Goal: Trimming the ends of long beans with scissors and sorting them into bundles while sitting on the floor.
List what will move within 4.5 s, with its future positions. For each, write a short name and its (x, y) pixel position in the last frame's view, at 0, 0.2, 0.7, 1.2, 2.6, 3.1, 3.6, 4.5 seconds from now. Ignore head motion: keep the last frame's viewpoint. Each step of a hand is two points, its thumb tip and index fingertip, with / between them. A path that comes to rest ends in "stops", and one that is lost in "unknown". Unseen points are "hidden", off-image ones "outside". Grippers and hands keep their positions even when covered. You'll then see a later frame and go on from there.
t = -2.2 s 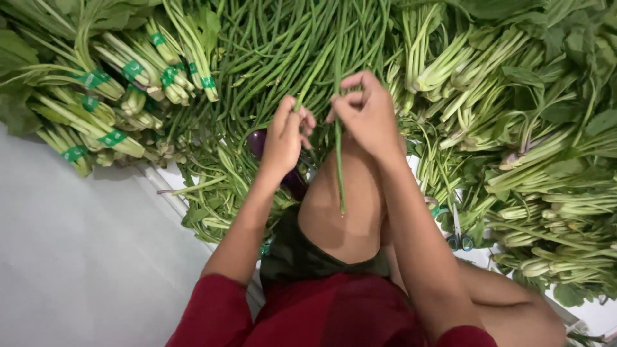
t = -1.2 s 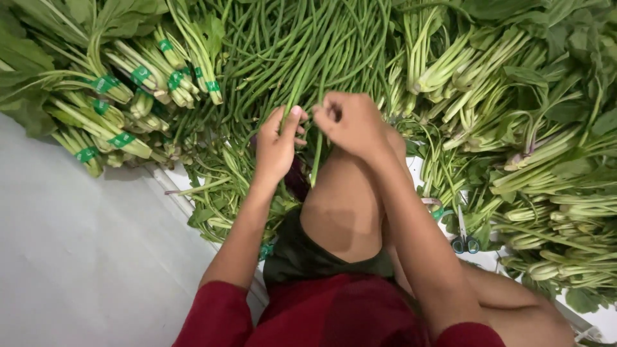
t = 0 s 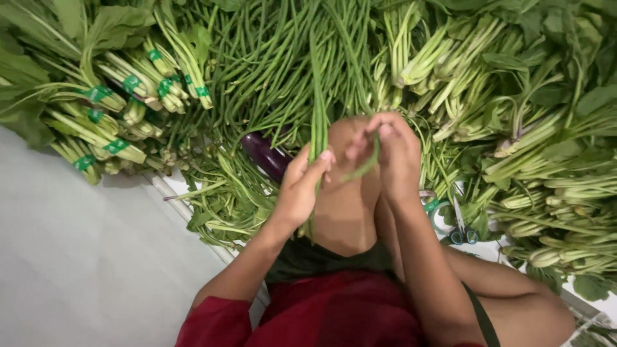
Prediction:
bunch of long green beans: (319, 130) (321, 137) (313, 158) (339, 159) (380, 209) (388, 248) (390, 237) (442, 264)
left hand: (327, 153)/(336, 163) (337, 155)/(349, 157) (328, 175)/(334, 176) (357, 202)/(358, 185) (326, 114)/(313, 110) (376, 256)/(400, 229) (363, 252)/(374, 241) (448, 256)/(459, 240)
right hand: (380, 130)/(367, 121) (362, 179)/(362, 166) (354, 155)/(341, 167) (357, 190)/(350, 176) (413, 274)/(416, 263) (392, 265)/(400, 240) (431, 253)/(398, 257) (433, 272)/(424, 273)

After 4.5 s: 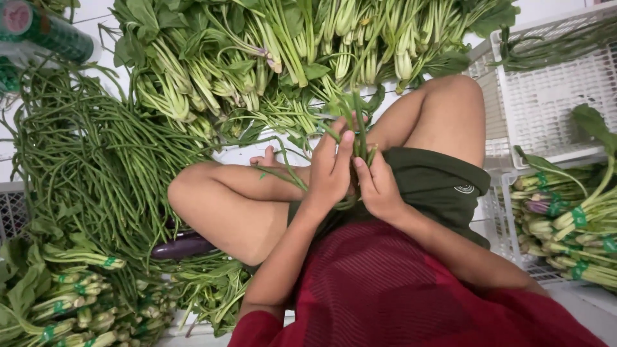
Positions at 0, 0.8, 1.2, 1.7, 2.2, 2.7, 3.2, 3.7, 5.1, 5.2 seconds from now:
bunch of long green beans: (358, 145) (354, 144) (323, 156) (221, 137) (368, 159) (362, 148) (276, 114) (294, 135) (315, 172) (316, 173)
left hand: (351, 135)/(356, 113) (342, 124)/(367, 131) (286, 113)/(310, 119) (147, 71)/(180, 65) (375, 157)/(389, 169) (357, 139)/(377, 171) (221, 80)/(259, 75) (248, 113)/(262, 96) (254, 75)/(264, 92) (259, 74)/(267, 92)
right hand: (358, 156)/(354, 162) (360, 160)/(356, 175) (407, 144)/(384, 167) (503, 141)/(489, 142) (393, 158)/(394, 163) (387, 158)/(388, 137) (386, 165)/(384, 169) (324, 178)/(328, 172) (345, 192)/(356, 174) (344, 149)/(350, 140)

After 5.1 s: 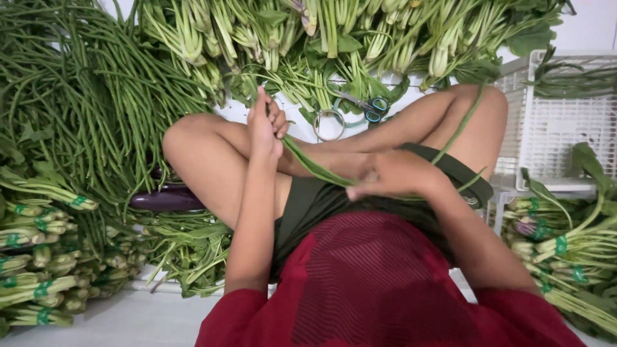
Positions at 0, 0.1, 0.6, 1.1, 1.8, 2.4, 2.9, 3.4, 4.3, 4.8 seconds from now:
roll of green printed tape: (329, 124) (329, 124) (329, 121) (320, 91) (317, 99) (327, 101) (320, 95) (314, 94) (322, 100) (327, 103)
left hand: (255, 86)/(266, 101) (260, 85)/(269, 102) (284, 84)/(289, 111) (299, 88)/(293, 92) (312, 96)/(303, 83) (309, 101)/(310, 103) (322, 104)/(311, 105) (327, 108)/(316, 110) (310, 93)/(304, 99) (304, 99)/(312, 98)
right hand: (356, 189)/(363, 172) (349, 148)/(353, 141) (340, 118)/(352, 117) (334, 94)/(339, 79) (334, 101)/(328, 84) (350, 88)/(330, 89) (328, 102)/(334, 93) (332, 99)/(332, 95) (348, 96)/(345, 97) (341, 100)/(338, 101)

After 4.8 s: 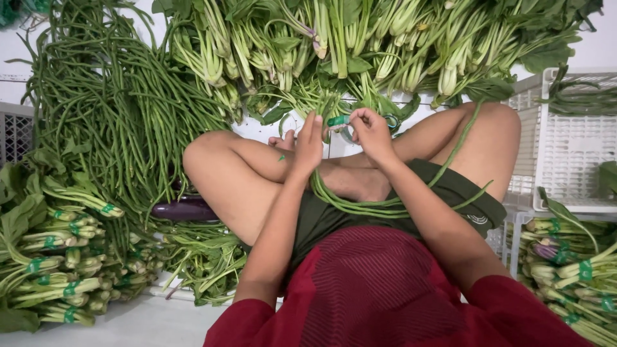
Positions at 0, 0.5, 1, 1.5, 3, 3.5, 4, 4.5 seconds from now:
bunch of long green beans: (328, 196) (329, 197) (340, 204) stops
roll of green printed tape: (338, 122) (340, 122) (343, 116) (342, 114) (348, 115) (362, 121) stops
left hand: (316, 116)/(325, 116) (326, 113)/(324, 124) (336, 122)/(331, 121) (336, 120)/(327, 121) (347, 122)/(336, 105) (345, 118)/(344, 99) (340, 113)/(346, 109) (356, 116)/(344, 110)
right hand: (352, 119)/(349, 119) (352, 118)/(347, 119) (349, 116)/(345, 116) (353, 112)/(349, 111) (353, 106)/(346, 105) (374, 111)/(369, 108) (362, 126)/(362, 134) (363, 121)/(360, 133)

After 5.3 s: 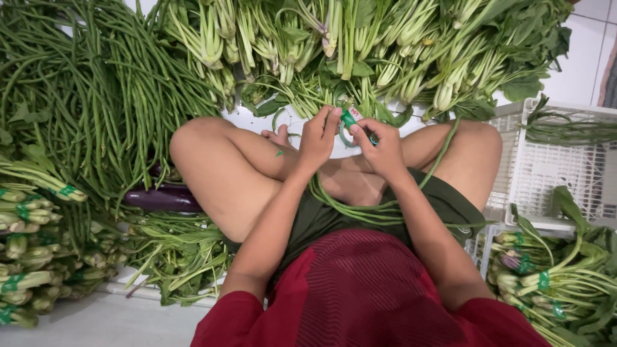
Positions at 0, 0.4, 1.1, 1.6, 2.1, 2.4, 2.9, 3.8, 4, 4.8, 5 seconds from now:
roll of green printed tape: (354, 121) (354, 133) (356, 106) (358, 136) (347, 144) (344, 139) (341, 136) (351, 139) stops
scissors with black and blue handles: hidden hidden (371, 135) (371, 135) (371, 135) (366, 136) (366, 131) (387, 137) stops
left hand: (336, 110)/(340, 126) (346, 125)/(342, 140) (355, 144)/(344, 151) (342, 135)/(343, 133) (333, 125)/(333, 128) (328, 124)/(326, 125) (347, 141)/(325, 120) (357, 151)/(336, 121) stops
right hand: (353, 127)/(352, 137) (357, 124)/(352, 123) (353, 106)/(353, 105) (361, 158)/(364, 148) (379, 161)/(359, 151) (380, 141)/(373, 132) (373, 142)/(377, 128) (397, 150)/(395, 129) (400, 150)/(397, 129) (397, 153)/(397, 131) (395, 154)/(398, 132)

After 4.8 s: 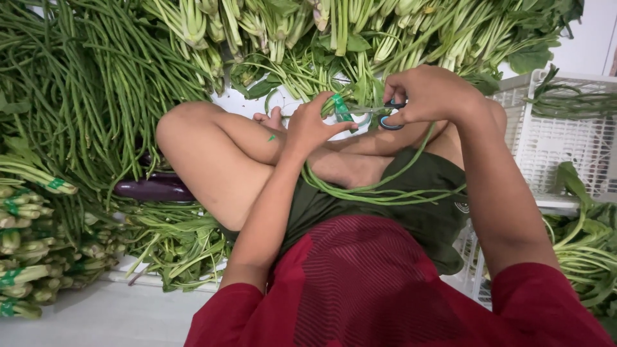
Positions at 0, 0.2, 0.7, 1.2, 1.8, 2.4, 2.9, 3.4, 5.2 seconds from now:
bunch of long green beans: (324, 186) (324, 187) (326, 189) (326, 192) (324, 192) (318, 192) (330, 144) (353, 109) outside
roll of green printed tape: (344, 114) (344, 114) (344, 116) (343, 119) (326, 138) stops
scissors with black and blue handles: (380, 111) (380, 112) (362, 129) (365, 131) (375, 118) (363, 118) stops
left hand: (354, 128)/(332, 96) (353, 127)/(332, 96) (350, 125)/(331, 103) (349, 127)/(330, 105) (332, 104)/(323, 109) (332, 126)/(326, 123) (340, 156)/(337, 151) (337, 91)/(321, 106) (567, 66)/(539, 66)
right hand: (393, 126)/(392, 103) (390, 127)/(393, 105) (365, 142)/(380, 122) (370, 141)/(379, 123) (382, 131)/(382, 116) (336, 114)/(329, 92) (385, 93)/(385, 84) (427, 136)/(426, 120) unknown

